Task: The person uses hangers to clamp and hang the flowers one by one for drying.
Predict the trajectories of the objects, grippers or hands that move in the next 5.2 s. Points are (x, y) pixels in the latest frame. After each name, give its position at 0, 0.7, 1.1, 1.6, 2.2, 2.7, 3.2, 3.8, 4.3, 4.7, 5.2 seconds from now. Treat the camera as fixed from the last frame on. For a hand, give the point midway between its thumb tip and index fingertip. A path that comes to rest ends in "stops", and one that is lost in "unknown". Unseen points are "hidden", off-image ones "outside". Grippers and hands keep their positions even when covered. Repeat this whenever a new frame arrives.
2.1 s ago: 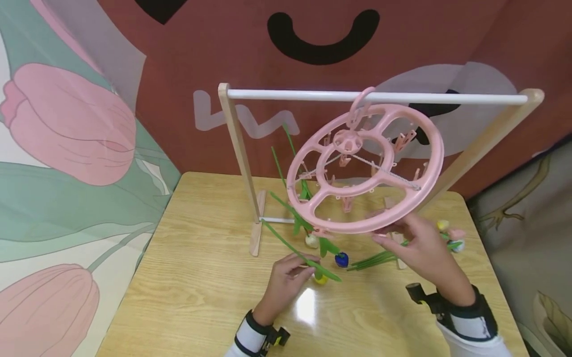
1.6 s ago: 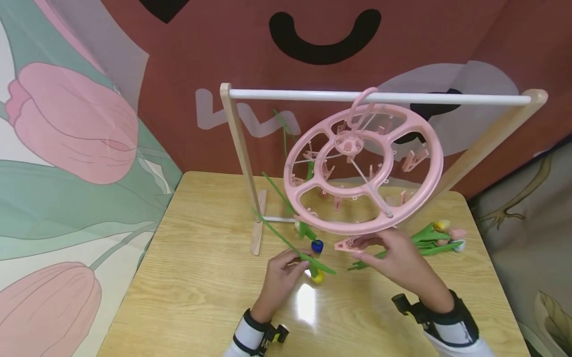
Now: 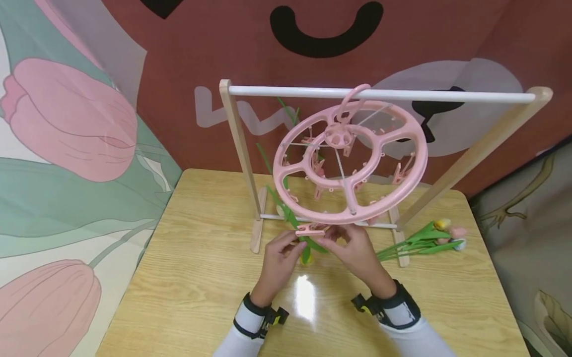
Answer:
yellow tulip: (297, 228) (305, 219) (304, 220) (308, 215) (338, 235) stops
light blue tulip: (420, 250) (420, 250) (420, 250) (420, 250) (411, 252) (413, 253) (388, 263) (365, 269) (352, 267) (350, 265) (338, 265)
left hand: (310, 240) (312, 231) (315, 233) (314, 235) (321, 256) (338, 268) (348, 269) (328, 267) (319, 260) (338, 283) (350, 265)
right hand: (322, 234) (363, 258) (424, 252) (419, 254) (425, 254) (425, 257) (391, 267) (369, 268) (385, 271) (379, 271) (366, 277)

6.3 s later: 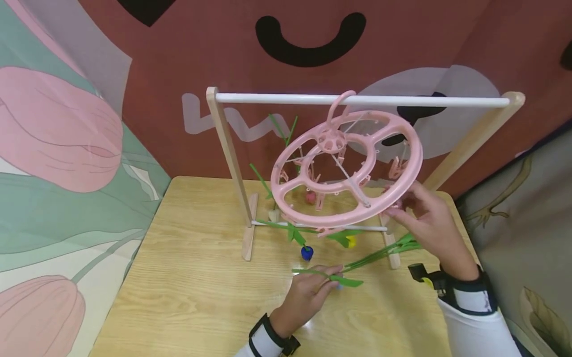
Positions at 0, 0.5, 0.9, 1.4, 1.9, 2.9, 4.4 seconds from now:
pink round clip hanger: (344, 166) (332, 168) (323, 171) (327, 171) (327, 168) (341, 168) (343, 168)
light blue tulip: (328, 276) (321, 263) (315, 254) (310, 244) (310, 242) (329, 229) (356, 226)
left hand: (344, 280) (339, 269) (334, 261) (329, 252) (330, 250) (319, 250) (321, 266)
right hand: (389, 198) (372, 221) (354, 239) (338, 242) (337, 239) (357, 222) (406, 239)

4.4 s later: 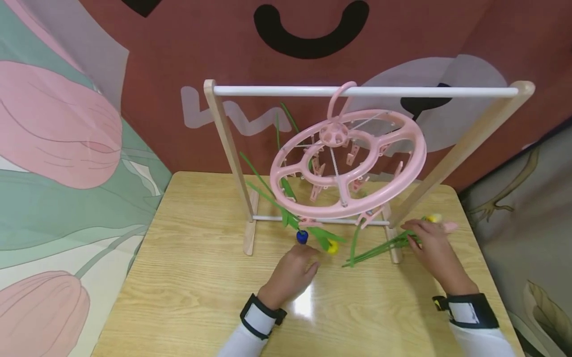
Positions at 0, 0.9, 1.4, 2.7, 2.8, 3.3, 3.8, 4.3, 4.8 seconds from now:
pink tulip: (400, 243) (400, 242) (393, 249) (376, 256) (377, 256) (365, 256) (350, 258) (330, 252) (332, 255)
yellow tulip: (397, 239) (397, 239) (396, 247) (379, 261) (379, 262) (373, 262) stops
left hand: (322, 261) (344, 266) (351, 258) (343, 261) (342, 261) (331, 257) (347, 281) (351, 259) (349, 263)
right hand: (408, 234) (413, 234) (395, 244) (385, 251) (386, 252) (390, 261) (377, 267) (353, 266) (376, 250)

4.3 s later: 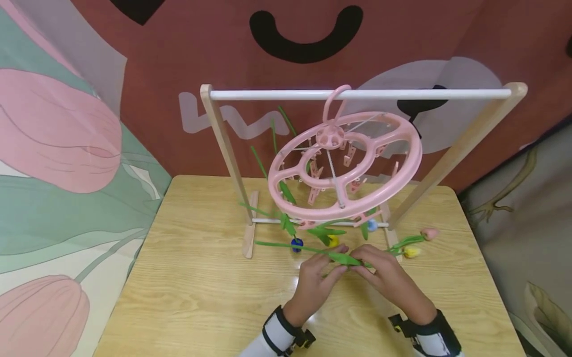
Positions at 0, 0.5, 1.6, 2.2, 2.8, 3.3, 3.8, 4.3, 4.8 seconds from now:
pink round clip hanger: (342, 166) (342, 166) (345, 166) (337, 173) (330, 173) (326, 171) (326, 172) (328, 170) (331, 174)
pink tulip: (328, 254) (330, 256) (329, 258) (317, 257) (306, 236) (307, 235) (307, 237) (310, 234) (306, 233)
left hand: (349, 261) (348, 265) (344, 267) (335, 267) (330, 252) stops
right hand: (352, 267) (374, 252) (402, 177) (393, 222) (358, 239) (341, 239) (342, 238) (389, 220) (398, 195)

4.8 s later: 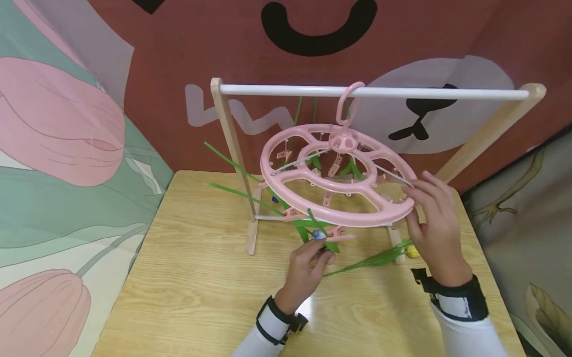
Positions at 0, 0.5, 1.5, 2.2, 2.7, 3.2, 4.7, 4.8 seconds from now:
pink round clip hanger: (339, 173) (355, 175) (346, 170) stops
pink tulip: (324, 232) (310, 226) (299, 219) (309, 222) (360, 228) stops
yellow tulip: (372, 260) (372, 260) (372, 260) (372, 260) (374, 263) (373, 266) (357, 265) (357, 263)
left hand: (337, 249) (325, 240) (308, 228) (308, 235) (313, 260) (334, 280) (315, 259) (320, 264)
right hand: (407, 195) (399, 211) (425, 224) (395, 251) (385, 263) (385, 260) (378, 272) (377, 272)

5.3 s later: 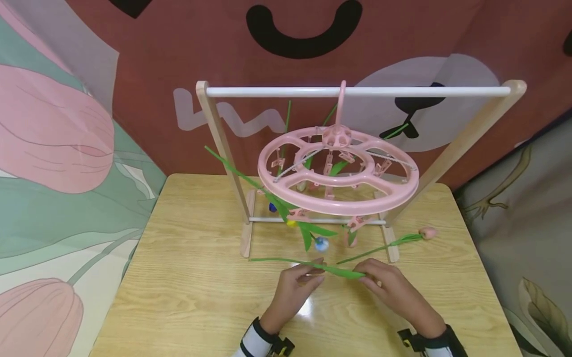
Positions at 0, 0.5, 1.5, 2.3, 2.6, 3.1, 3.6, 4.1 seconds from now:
pink round clip hanger: (337, 169) (337, 169) (339, 168) (337, 176) (331, 173) (320, 172) (319, 169) (320, 167)
yellow tulip: (324, 267) (318, 263) (321, 273) (319, 268) (315, 256) (323, 248) stops
left hand: (328, 273) (334, 269) (332, 274) (328, 270) (327, 262) (335, 253) (338, 250) (338, 246)
right hand: (358, 279) (345, 283) (390, 193) (382, 239) (368, 246) (346, 249) (340, 245) (344, 240)

